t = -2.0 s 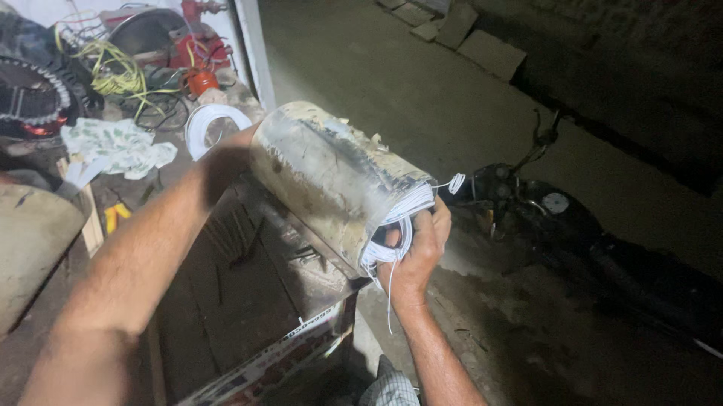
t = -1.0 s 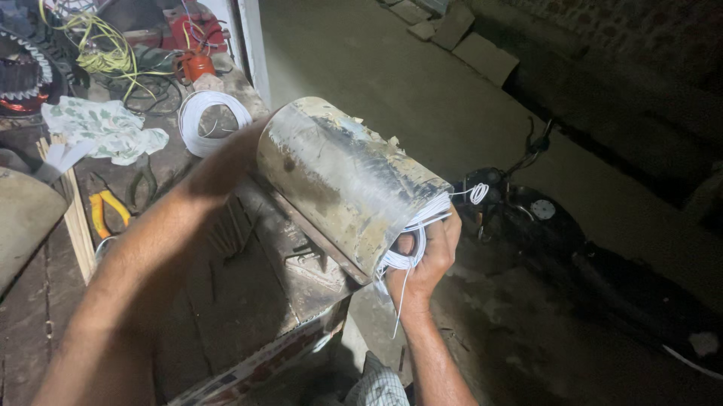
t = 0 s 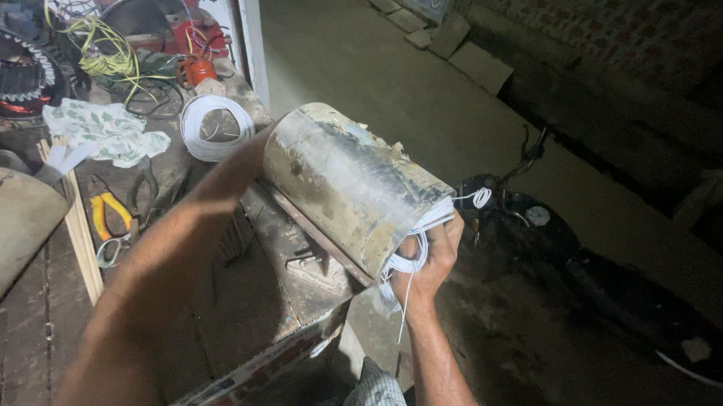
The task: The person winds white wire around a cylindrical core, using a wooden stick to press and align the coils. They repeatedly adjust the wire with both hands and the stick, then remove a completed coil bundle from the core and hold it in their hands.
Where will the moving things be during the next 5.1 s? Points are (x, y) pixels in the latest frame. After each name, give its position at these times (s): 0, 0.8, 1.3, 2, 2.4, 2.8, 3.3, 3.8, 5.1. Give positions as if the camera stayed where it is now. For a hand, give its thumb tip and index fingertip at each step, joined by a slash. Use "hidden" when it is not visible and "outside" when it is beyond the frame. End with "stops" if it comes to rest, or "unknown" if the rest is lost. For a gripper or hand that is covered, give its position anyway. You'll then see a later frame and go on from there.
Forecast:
worn metal stator cylinder: (355, 186) (350, 188) (346, 187) (346, 187) (348, 187) (348, 185) (352, 183) (360, 182) (348, 167)
white wire winding: (416, 239) (407, 240) (395, 237) (398, 240) (396, 246) (397, 246) (402, 242) (417, 241) (333, 218)
left hand: (322, 164)/(340, 148) (304, 151)/(322, 144) (290, 175)/(309, 159) (290, 165)/(304, 152) (291, 167)/(312, 149) (292, 160)/(310, 149) (282, 163)/(290, 148) (298, 157)/(316, 145) (348, 281)/(340, 269)
right hand: (404, 225)/(413, 207) (397, 230)/(405, 204) (382, 228)/(392, 205) (391, 238)/(392, 213) (378, 236)/(389, 216) (381, 232)/(392, 214) (383, 231)/(395, 210) (433, 251)/(457, 206) (379, 261)/(405, 203)

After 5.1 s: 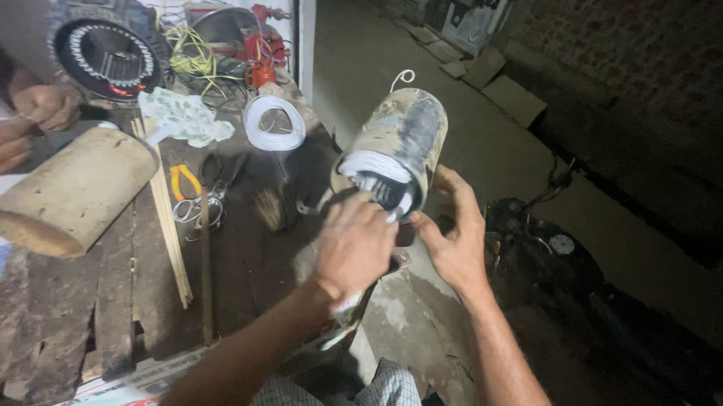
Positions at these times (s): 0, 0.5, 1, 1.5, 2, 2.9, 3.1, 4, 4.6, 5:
worn metal stator cylinder: (393, 152) (388, 141) (383, 141) (386, 143) (401, 141) (401, 141) (401, 141) (393, 140) stops
white wire winding: (381, 184) (386, 186) (387, 185) (394, 192) (411, 182) (411, 182) (411, 182) (400, 179) stops
long flat wooden stick: (206, 265) (206, 265) (206, 265) (206, 265) (206, 265) (515, 295) (535, 280) (506, 244) (512, 254) (489, 270)
left hand: (391, 226)/(385, 218) (411, 232)/(394, 229) (409, 227)/(395, 225) (428, 234)/(417, 230) (257, 281)/(244, 260) (369, 285)/(366, 257) (412, 249)/(411, 218) (407, 196)/(393, 172) (404, 208)/(387, 177) (390, 213)/(383, 175)
right hand: (416, 218)/(442, 173) (417, 185)/(430, 126) (427, 177)/(406, 122) (431, 180)/(390, 132) (468, 231)/(477, 200) (588, 296)/(592, 290) (626, 299)/(621, 279) (531, 208)/(513, 194) (534, 222)/(510, 218) (547, 279)/(537, 275)

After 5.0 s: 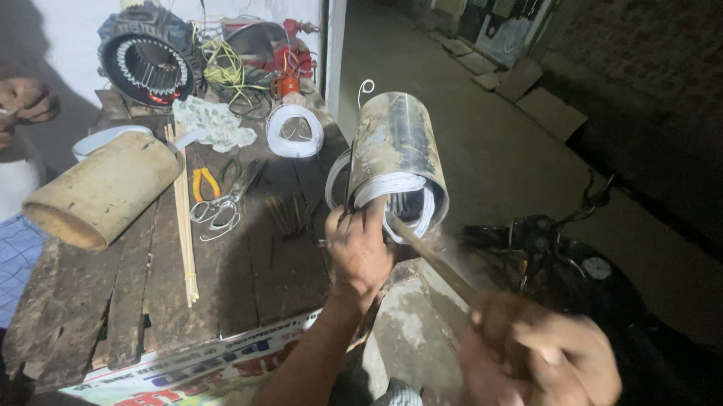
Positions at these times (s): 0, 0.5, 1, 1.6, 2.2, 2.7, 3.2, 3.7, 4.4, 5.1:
worn metal stator cylinder: (396, 160) (393, 156) (393, 151) (387, 153) (388, 152) (387, 154) (387, 157) (387, 153) (382, 153) (378, 151)
white wire winding: (398, 201) (389, 200) (389, 196) (389, 200) (386, 196) (385, 196) (389, 201) (387, 202) (380, 199) (375, 197)
long flat wooden stick: (480, 302) (476, 272) (442, 262) (464, 255) (469, 285) (456, 252) (485, 276) (453, 295) (423, 271) (449, 246)
left hand: (388, 234)/(380, 196) (381, 238)/(380, 227) (383, 238)/(384, 218) (375, 245)/(378, 220) (372, 243)/(379, 222) (381, 241)/(384, 217) (376, 257)/(378, 224) (375, 248)/(376, 225) (365, 245)/(367, 228) (372, 244)/(371, 223)
right hand: (526, 322)/(514, 317) (465, 244)/(453, 233) (429, 229)/(416, 222) (441, 219)/(419, 218) (477, 273)/(465, 266) (442, 217)/(432, 214) (457, 237)/(438, 232) (502, 344)/(503, 352) (476, 302)/(463, 303) (414, 210)/(406, 204)

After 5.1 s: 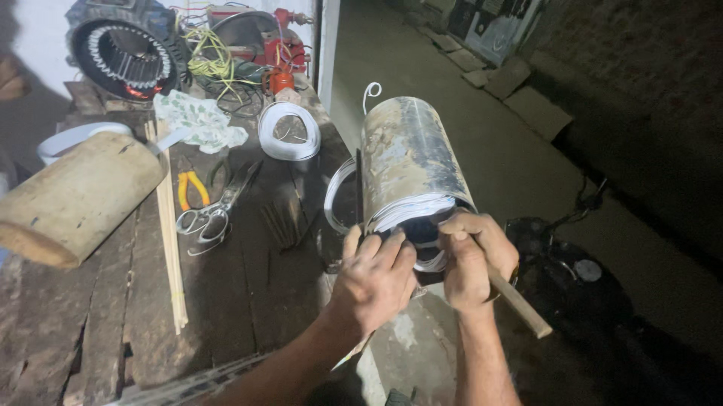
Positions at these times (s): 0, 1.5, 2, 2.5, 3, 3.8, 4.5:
white wire winding: (416, 222) (423, 238) (423, 238) (423, 238) (423, 238) (417, 227) (416, 227)
long flat wooden stick: (491, 274) (223, 281) stops
thin bamboo slot wedges: hidden (285, 230) (346, 367) (385, 391) (376, 333) (457, 266) (412, 256)
left hand: (410, 272)/(410, 250) (301, 255)/(296, 252) (342, 400)/(341, 391) outside (398, 390)/(400, 387) (379, 279)/(408, 258) (390, 293)/(395, 259)
right hand: (467, 242)/(456, 234) outside (351, 372)/(348, 367) (409, 351)/(395, 359) outside/(409, 375) (492, 292)/(500, 289) (434, 279)/(443, 288)

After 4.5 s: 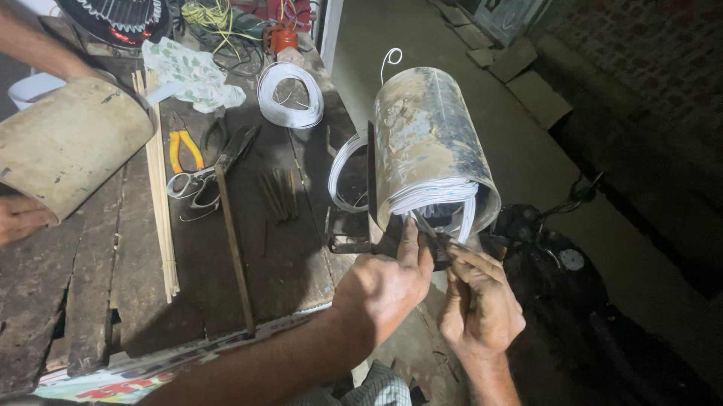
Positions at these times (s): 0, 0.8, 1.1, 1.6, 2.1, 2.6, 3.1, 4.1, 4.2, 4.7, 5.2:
thin bamboo slot wedges: (435, 237) (441, 248) (436, 242) hidden hidden hidden (400, 256) (358, 280) (357, 281) (376, 260) (398, 235)
left hand: (404, 271)/(412, 238) (409, 273)/(431, 232) (415, 267)/(431, 223) (400, 270)/(418, 220) (409, 288)/(417, 251) (417, 271)/(415, 257) (369, 262)/(391, 228) (402, 203)/(414, 133) (402, 205)/(415, 136) (405, 214)/(414, 148) (428, 307)/(433, 257)
right hand: (455, 261)/(464, 271) (426, 283)/(430, 270) (423, 288)/(428, 274) (415, 286)/(424, 272) (438, 290)/(449, 258) (466, 267)/(454, 249) (422, 301)/(417, 243) (387, 255)/(397, 239) (381, 250)/(393, 242) (446, 245)/(506, 219) (447, 240)/(471, 211)

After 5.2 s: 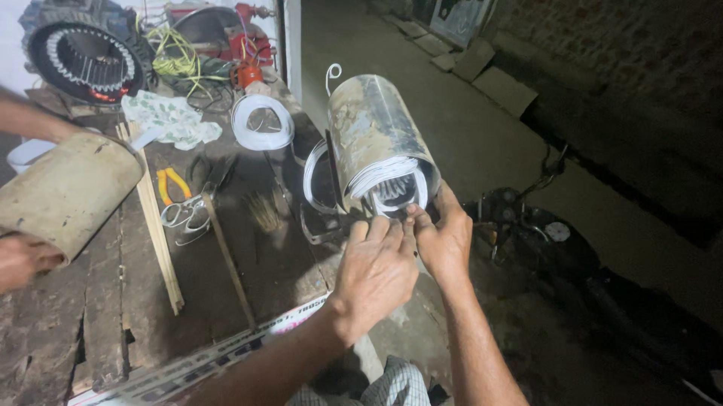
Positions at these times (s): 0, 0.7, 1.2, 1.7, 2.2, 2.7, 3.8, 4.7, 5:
worn metal stator cylinder: (381, 143) (379, 138) (379, 138) (379, 138) (374, 131) stops
long flat wooden stick: (229, 264) (219, 254) (313, 239) (535, 276) (530, 171) (519, 160) (496, 193) (497, 307) (485, 313)
left hand: (406, 261)/(403, 221) (238, 266)/(215, 246) (325, 333)/(319, 309) (373, 233)/(357, 206) (370, 186)/(372, 124) (364, 187)/(371, 120) (358, 187)/(360, 112) (366, 184)/(364, 111) (371, 183)/(363, 108)
right hand: (413, 206)/(428, 180) (345, 336)/(343, 318) (365, 355)/(357, 316) (674, 330)/(629, 302) (662, 199)/(562, 183) (656, 182)/(566, 166) (489, 172)/(478, 168) (457, 263)/(443, 210) (433, 264)/(410, 217)

